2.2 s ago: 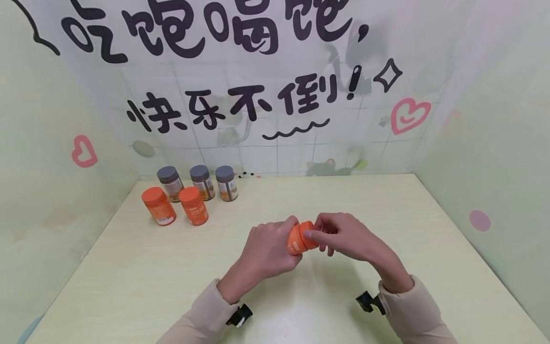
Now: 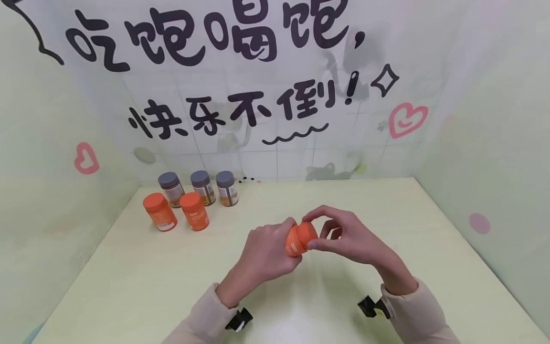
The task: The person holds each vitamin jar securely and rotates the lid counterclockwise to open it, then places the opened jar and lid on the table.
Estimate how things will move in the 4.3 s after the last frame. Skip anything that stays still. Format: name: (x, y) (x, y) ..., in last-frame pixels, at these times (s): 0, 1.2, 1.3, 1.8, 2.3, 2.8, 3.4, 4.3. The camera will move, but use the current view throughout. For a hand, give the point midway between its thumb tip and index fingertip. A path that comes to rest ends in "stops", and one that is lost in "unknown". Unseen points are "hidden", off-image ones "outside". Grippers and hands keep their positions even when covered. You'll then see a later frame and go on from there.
orange vitamin jar: (293, 243) (293, 241) (294, 240) (295, 235) (293, 228) (313, 220) (346, 205) (360, 204)
orange jar lid: (308, 235) (312, 229) (315, 227) (342, 210) (376, 195) (397, 190) (406, 189) (409, 188)
left hand: (289, 244) (289, 243) (290, 242) (295, 238) (296, 228) (314, 213) (343, 197) (355, 201)
right hand: (299, 235) (305, 230) (307, 228) (334, 212) (369, 196) (389, 190) (397, 188) (399, 187)

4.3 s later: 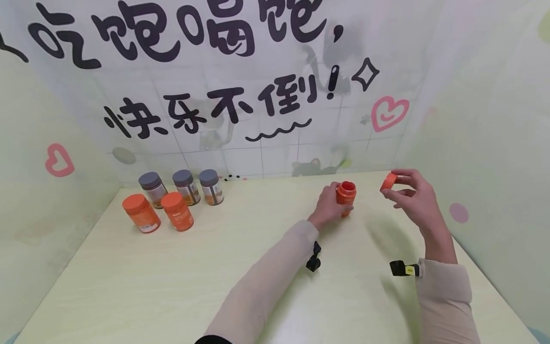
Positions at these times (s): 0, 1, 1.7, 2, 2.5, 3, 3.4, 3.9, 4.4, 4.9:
orange jar lid: (388, 183) (380, 186) (361, 204) (357, 209) stops
orange vitamin jar: (180, 216) (180, 216) (180, 216) (180, 216) (179, 215) (179, 216) (178, 215) (184, 210) (203, 212) (242, 218)
orange jar lid: (172, 201) (172, 201) (172, 201) (172, 201) (171, 201) (172, 200) (169, 200) (178, 191) (203, 191) (250, 204)
left hand: (339, 197) (267, 211) (163, 192) (153, 191) (165, 204) (169, 207) (167, 205) (175, 196) (203, 197) (245, 219)
right hand: (380, 181) (373, 182) (357, 201) (354, 206) (358, 206) (360, 206) (366, 200) (365, 184) (341, 182) (314, 187)

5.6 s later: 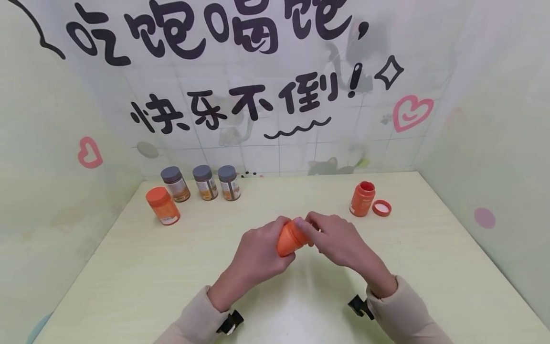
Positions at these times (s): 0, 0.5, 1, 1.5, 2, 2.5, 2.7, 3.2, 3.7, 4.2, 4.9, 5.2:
right hand: (293, 229) (297, 233) (295, 234) (294, 236) (290, 233) (283, 233) (284, 236) (283, 231) (286, 240) (287, 241) stops

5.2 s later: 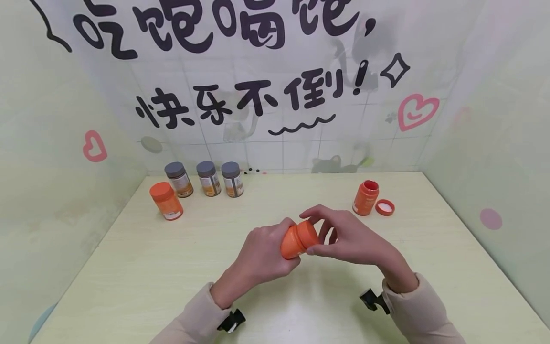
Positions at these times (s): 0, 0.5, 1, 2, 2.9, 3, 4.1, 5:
orange vitamin jar: (290, 244) (291, 245) (290, 242) (291, 245) (289, 241) (289, 241) (291, 223) (314, 197)
orange jar lid: (308, 234) (309, 236) (307, 231) (308, 237) (308, 231) (309, 230) (340, 205) (358, 195)
left hand: (289, 244) (289, 244) (288, 242) (288, 244) (288, 243) (288, 243) (294, 226) (313, 191)
right hand: (296, 235) (299, 238) (294, 235) (301, 236) (297, 233) (298, 233) (329, 209) (346, 197)

